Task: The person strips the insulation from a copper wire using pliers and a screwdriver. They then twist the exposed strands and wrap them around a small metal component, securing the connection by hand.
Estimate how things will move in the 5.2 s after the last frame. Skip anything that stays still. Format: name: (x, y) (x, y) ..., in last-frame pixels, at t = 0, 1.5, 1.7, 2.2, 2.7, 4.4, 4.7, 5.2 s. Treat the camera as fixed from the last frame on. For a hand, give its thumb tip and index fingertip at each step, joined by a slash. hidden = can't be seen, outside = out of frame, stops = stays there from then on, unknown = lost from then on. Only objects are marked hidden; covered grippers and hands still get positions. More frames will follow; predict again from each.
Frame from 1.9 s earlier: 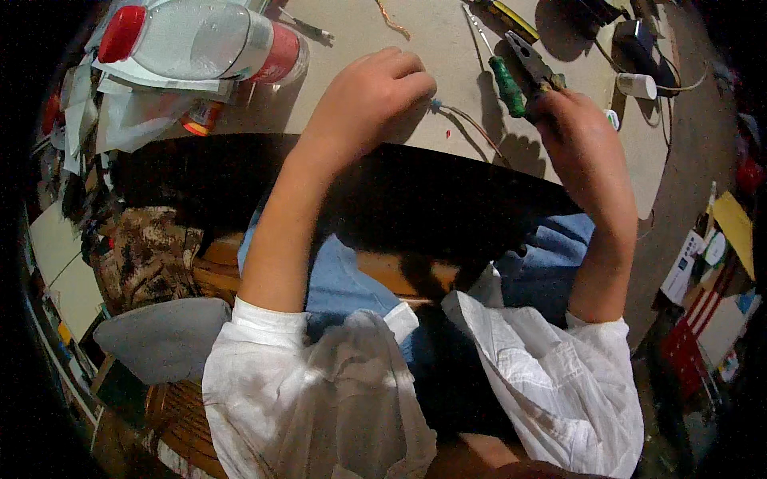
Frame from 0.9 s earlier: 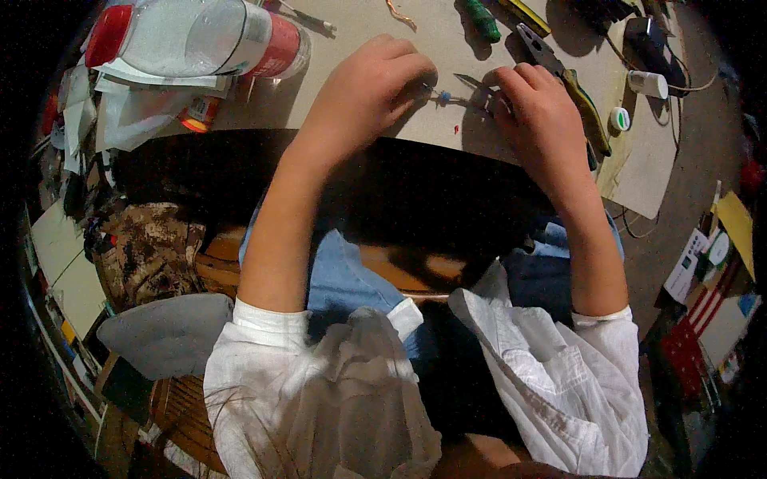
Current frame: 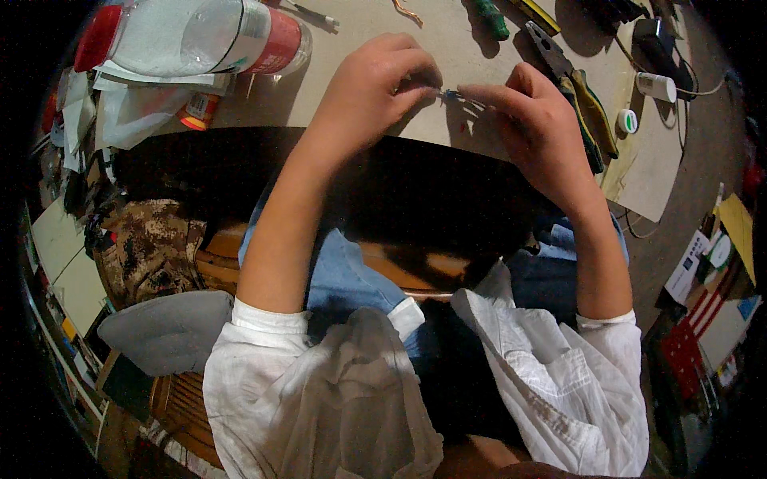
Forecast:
insulated wire with metal terminal: (472, 102) (477, 104) (474, 103) (472, 104) (466, 113) (446, 93) stops
right hand: (498, 120)/(470, 93) (512, 123)/(484, 93) (503, 118)/(470, 90) (501, 122)/(469, 93) (500, 121)/(468, 93) (485, 111)/(478, 97) stops

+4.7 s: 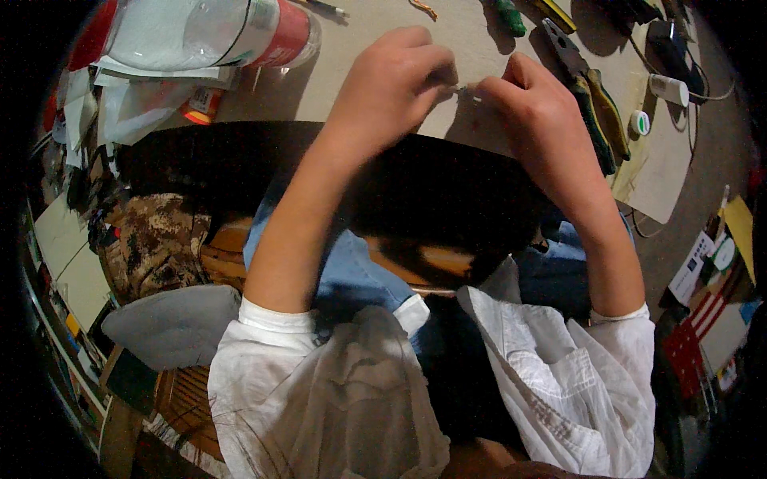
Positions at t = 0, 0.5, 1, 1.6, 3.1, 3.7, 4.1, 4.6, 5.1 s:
insulated wire with metal terminal: (459, 90) (461, 91) (459, 91) (459, 92) (519, 126) (561, 167) (558, 127) (529, 46) (504, 101)
small blue plastic sleeve: (471, 89) (472, 89) (466, 91) (466, 93) (484, 102) (522, 144) (508, 107) (480, 86) hidden
thin pointed metal blade: hidden hidden hidden hidden (513, 74) (541, 91) (541, 91) (524, 83) (512, 78)
left hand: (444, 87)/(440, 72) (444, 88)/(437, 72) (444, 85)/(439, 74) (442, 86)/(441, 73) (458, 93)/(472, 83) (487, 145)/(524, 134) (473, 106)/(510, 99) (435, 44)/(448, 29) (425, 86)/(437, 69)
right hand: (501, 107)/(494, 94) (501, 109)/(493, 93) (504, 110)/(493, 95) (507, 113)/(496, 96) (517, 87)/(521, 72) (532, 130)/(521, 155) (528, 104)/(503, 120) (502, 94)/(481, 91) (528, 93)/(539, 79)

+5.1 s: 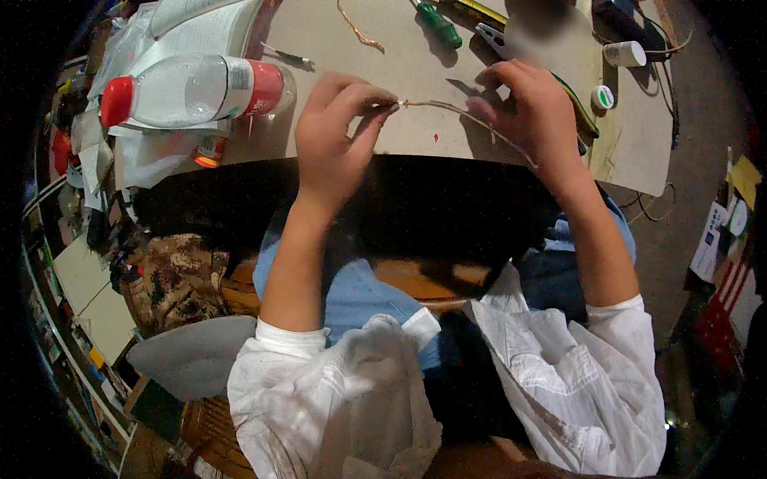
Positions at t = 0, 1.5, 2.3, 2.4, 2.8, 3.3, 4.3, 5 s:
insulated wire with metal terminal: (453, 109) (430, 126) (430, 131) (431, 130) (436, 136) (430, 135) (425, 130) (428, 127)
thin pointed metal blade: (463, 86) (443, 120) (443, 123) (442, 123) (436, 118) (433, 121) hidden hidden
left hand: (383, 111)/(387, 95) (402, 149)/(410, 123) (419, 176)/(427, 137) (411, 169)/(425, 136) (414, 172)/(429, 141) (418, 184)/(435, 150) (426, 171)/(436, 150) (427, 185)/(436, 152)
right hand: (482, 97)/(488, 81) (451, 130)/(453, 132) (450, 133)/(454, 136) (449, 133)/(453, 136) (451, 131)/(449, 113) (449, 135)/(442, 114) (452, 145)/(435, 120) (463, 136)/(434, 116)

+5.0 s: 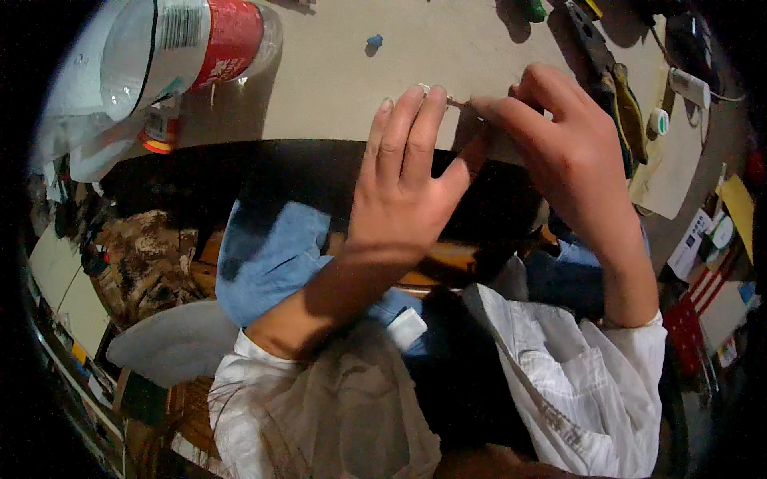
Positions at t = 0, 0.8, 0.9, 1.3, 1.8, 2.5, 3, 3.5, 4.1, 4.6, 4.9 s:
insulated wire with metal terminal: (459, 105) (485, 75) (493, 75) (494, 76) (493, 76) (494, 76) (494, 77) (494, 79) (493, 89) (494, 93) (492, 102)
thin pointed metal blade: hidden (490, 63) (492, 61) (489, 61) hidden hidden hidden hidden hidden (495, 87) (500, 91)
left hand: (447, 176)/(467, 141) (440, 164)/(488, 92) (438, 164)/(487, 92) (435, 161)/(483, 94) (437, 160)/(479, 94) (437, 160)/(468, 100) (437, 159)/(469, 100) (436, 158)/(480, 98) (436, 153)/(468, 57) (420, 150)/(477, 65) (415, 149)/(474, 66)
right hand: (514, 133)/(485, 102) (504, 84)/(501, 56) (504, 81)/(499, 56) (505, 83)/(495, 57) (503, 81)/(498, 56) (511, 77)/(499, 59) (509, 82)/(507, 68) (511, 86)/(510, 72) (515, 93)/(501, 74) (511, 120)/(509, 89) (508, 135)/(491, 90)

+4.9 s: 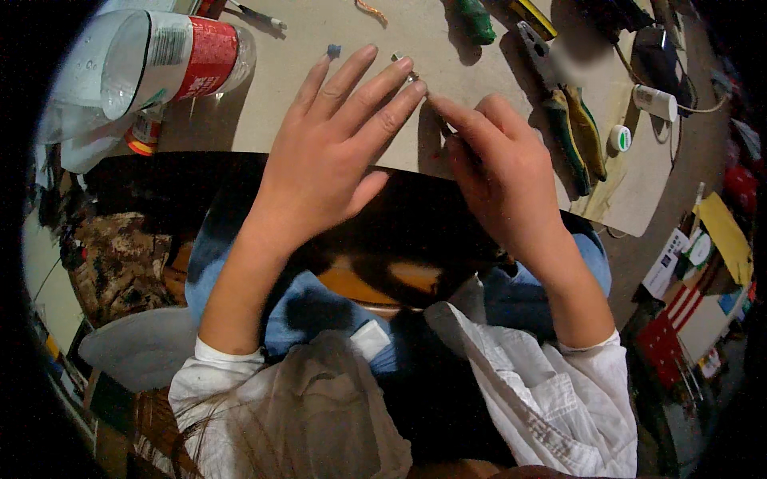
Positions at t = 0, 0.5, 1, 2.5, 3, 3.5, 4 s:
insulated wire with metal terminal: (442, 121) (431, 125) (428, 123) (425, 101) stops
thin pointed metal blade: (448, 110) (457, 117) (465, 125) (433, 94) (431, 93) (430, 91) (426, 89)
left hand: (370, 167)/(425, 86) (358, 161)/(419, 86) (357, 165)/(420, 91) (366, 174)/(428, 112) (369, 180)/(427, 113) stops
right hand: (457, 153)/(439, 109) (465, 148)/(429, 107) (482, 147)/(463, 104) (447, 109)/(446, 89) (446, 113)/(447, 95) stops

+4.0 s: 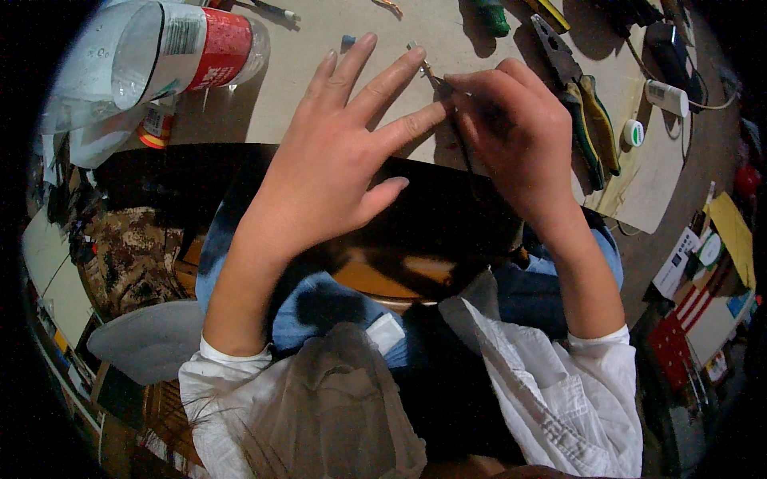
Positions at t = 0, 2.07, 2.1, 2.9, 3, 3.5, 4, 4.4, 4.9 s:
insulated wire with metal terminal: (441, 93) (447, 96) (448, 96) (450, 110) stops
thin pointed metal blade: (442, 81) hidden hidden (448, 93) (447, 92) (449, 98) (448, 94) (447, 97) (449, 103)
left hand: (387, 172)/(438, 107) (399, 177)/(438, 125) (399, 177)/(439, 124) (430, 141)/(442, 74) stops
right hand: (458, 106)/(460, 87) (472, 114)/(470, 102) (471, 115)/(470, 103) (463, 120)/(470, 104) (462, 121)/(468, 104) (462, 127)/(467, 111) (460, 113)/(468, 105) (461, 119)/(467, 109) (465, 125)/(469, 114)

